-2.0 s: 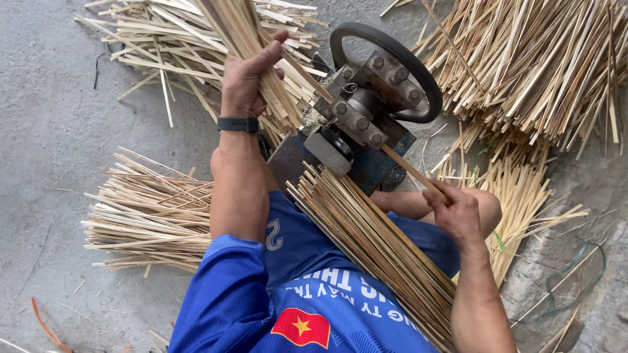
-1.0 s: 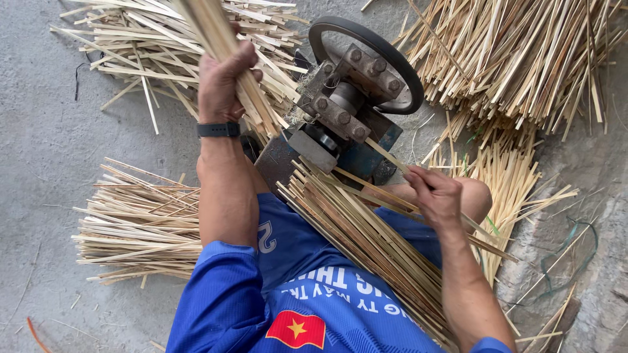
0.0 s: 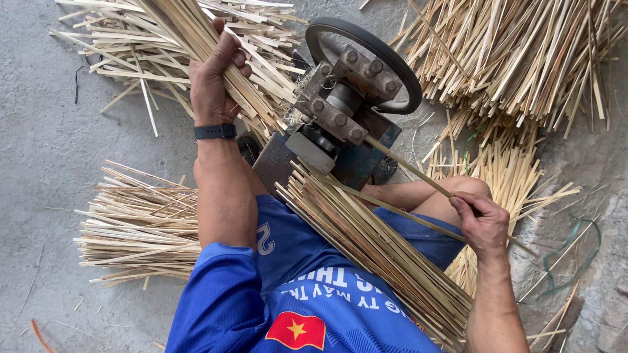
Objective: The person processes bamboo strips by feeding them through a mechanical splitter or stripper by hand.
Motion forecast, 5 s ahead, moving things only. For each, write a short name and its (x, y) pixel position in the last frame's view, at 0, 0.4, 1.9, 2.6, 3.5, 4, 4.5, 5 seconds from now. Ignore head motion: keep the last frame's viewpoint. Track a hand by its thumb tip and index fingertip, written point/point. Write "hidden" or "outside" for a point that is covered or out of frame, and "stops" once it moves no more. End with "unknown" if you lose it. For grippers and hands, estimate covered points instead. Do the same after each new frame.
bundle of pale bamboo strips: (218, 59) (230, 57) (215, 50) (234, 57) (230, 55) (240, 58) (216, 54) (243, 55)
left hand: (223, 38)/(220, 22) (252, 48)/(239, 31) (218, 32)/(221, 16) (259, 49)/(248, 29) (244, 45)/(235, 28) (260, 46)/(251, 28) (229, 37)/(230, 30) (265, 47)/(259, 33)
right hand: (454, 200)/(455, 194) (412, 189)/(421, 172) (408, 222)/(405, 212) (416, 197)/(421, 188) (426, 179)/(425, 182) (396, 224)/(395, 218) (428, 193)/(432, 188) (394, 228)/(395, 220)

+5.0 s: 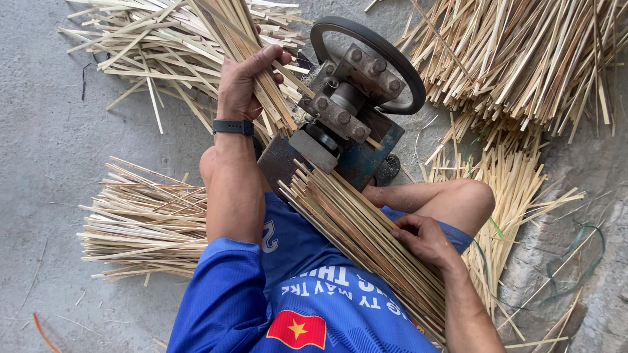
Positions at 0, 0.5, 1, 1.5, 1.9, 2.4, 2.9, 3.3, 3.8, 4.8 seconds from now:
bundle of pale bamboo strips: (249, 57) (224, 55) (251, 55) (217, 56) (246, 57) (219, 57) (236, 61) (241, 60) (235, 59) (210, 55)
left hand: (271, 49)/(266, 35) (231, 35)/(236, 35) (271, 50)/(270, 42) (219, 37)/(224, 38) (271, 52)/(271, 43) (231, 41)/(232, 34) (260, 56)/(250, 35) (256, 49)/(251, 32) (253, 46)/(243, 32) (218, 37)/(221, 31)
right hand: (398, 228)/(398, 221) (431, 189)/(430, 185) (416, 219)/(414, 213) (412, 180)/(413, 173) (391, 228)/(391, 221) (437, 196)/(436, 189) (411, 198)/(414, 186) (439, 206)/(435, 198) (414, 185)/(411, 176) (427, 186)/(429, 180)

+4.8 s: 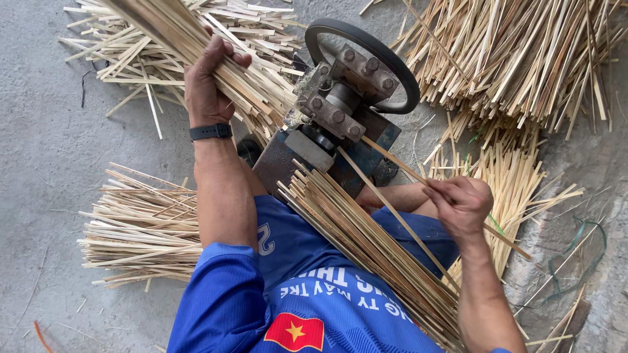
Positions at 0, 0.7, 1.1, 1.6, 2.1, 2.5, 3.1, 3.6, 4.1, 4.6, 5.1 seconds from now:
bundle of pale bamboo strips: (206, 59) (224, 60) (208, 59) (243, 58) (208, 52) (235, 62) (236, 61) (226, 59) (236, 60) (210, 53) (228, 60)
left hand: (214, 41)/(217, 35) (241, 46)/(243, 44) (220, 44)/(218, 37) (262, 54)/(268, 48) (217, 39)/(223, 38) (255, 56)/(247, 37) (249, 47)/(254, 41) (240, 47)/(239, 35) (252, 50)/(259, 46) (215, 40)/(225, 38) (251, 54)/(243, 35)
right hand: (424, 185)/(427, 179) (428, 210)/(421, 208) (421, 186)/(417, 184) (385, 222)/(385, 213) (418, 213)/(419, 207) (408, 176)/(408, 172) (425, 218)/(424, 211) (422, 187)/(425, 173) (387, 234)/(385, 229) (417, 224)/(415, 218) (426, 184)/(421, 177)

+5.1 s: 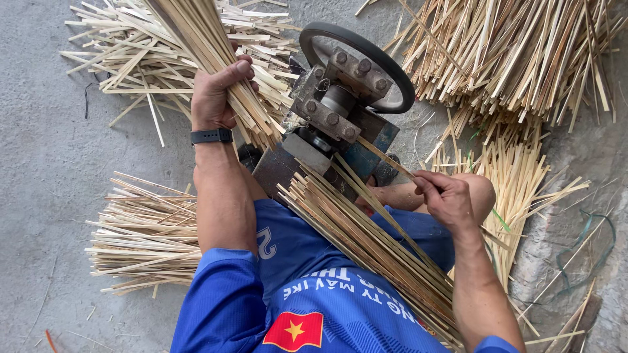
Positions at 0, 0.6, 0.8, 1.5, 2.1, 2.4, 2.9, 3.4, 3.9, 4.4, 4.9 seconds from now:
bundle of pale bamboo strips: (222, 69) (226, 63) (221, 58) (208, 68) (229, 61) (178, 44) (230, 60) (204, 57) (228, 65) (240, 63) (216, 64)
left hand: (243, 62)/(236, 44) (242, 53)/(247, 46) (242, 49)/(246, 46) (230, 65)/(222, 51) (242, 51)/(248, 46) (194, 30)/(200, 29) (239, 49)/(249, 46) (208, 37)/(217, 44) (246, 56)/(247, 48) (254, 56)/(257, 49) (230, 50)/(232, 47)
right hand: (422, 182)/(418, 176) (395, 224)/(396, 213) (405, 222)/(406, 212) (400, 177)/(398, 166) (429, 207)/(424, 203) (420, 182)/(417, 178) (388, 215)/(392, 207) (430, 216)/(430, 212) (413, 187)/(418, 175) (390, 235)/(389, 230) (427, 191)/(426, 183)

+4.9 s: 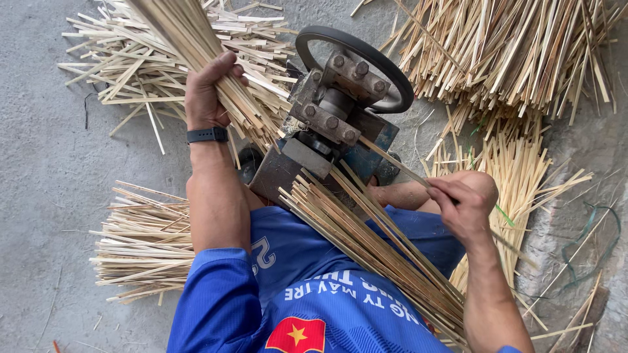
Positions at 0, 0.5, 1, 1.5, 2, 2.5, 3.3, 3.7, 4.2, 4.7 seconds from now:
bundle of pale bamboo strips: (214, 67) (235, 64) (220, 62) (235, 68) (222, 65) (224, 65) (221, 58) (151, 44) (229, 59) (148, 98)
left hand: (227, 53)/(230, 49) (252, 62)/(254, 54) (235, 58)/(240, 48) (256, 68)/(254, 56) (235, 54)/(237, 49) (243, 61)/(243, 47) (231, 48)/(240, 45) (170, 30)/(174, 28) (240, 50)/(249, 39) (109, 66)/(119, 61)
right hand: (428, 190)/(426, 182) (400, 208)/(405, 199) (429, 206)/(426, 201) (411, 189)/(416, 173) (434, 209)/(431, 205) (402, 170)/(407, 163) (434, 202)/(430, 196) (412, 176)/(409, 169) (383, 208)/(384, 194) (373, 230)/(371, 223)

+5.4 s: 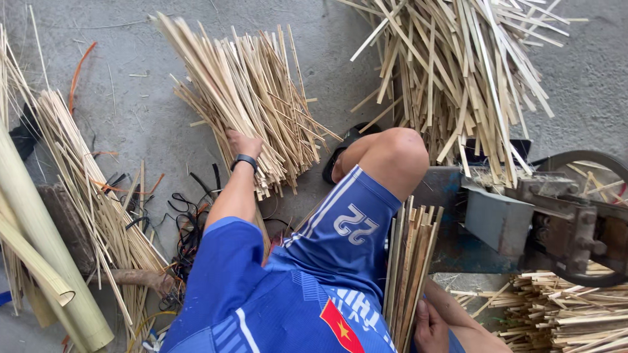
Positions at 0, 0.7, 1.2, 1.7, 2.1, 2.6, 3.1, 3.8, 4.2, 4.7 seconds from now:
bundle of pale bamboo strips: (221, 103) (281, 119) hidden hidden hidden hidden hidden hidden hidden hidden
bundle of tan bamboo strips: (408, 275) (408, 275) (436, 304) (439, 304) (451, 316) (461, 327) (449, 332) stops
single bamboo strip: hidden hidden hidden hidden hidden hidden outside (579, 132) (568, 103) (558, 143)
single bamboo strip: hidden hidden hidden hidden hidden hidden hidden (484, 331) (539, 340) (589, 145)
left hand: (261, 138)/(230, 126) (310, 137)/(283, 113) (340, 130)/(331, 109) (418, 278)/(415, 280) (437, 279)/(423, 263) (447, 248)/(442, 231) (556, 142)/(548, 128) (598, 120)/(603, 123) (599, 108)/(587, 114) (606, 122)/(605, 131)
right hand: (419, 296)/(412, 289) (456, 308)/(472, 301) (439, 301)/(456, 276) (454, 311)/(455, 296) (466, 318)/(483, 305) (486, 333)/(496, 325) outside (481, 343)/(482, 338) (534, 331)/(544, 334) (476, 337)/(474, 331)

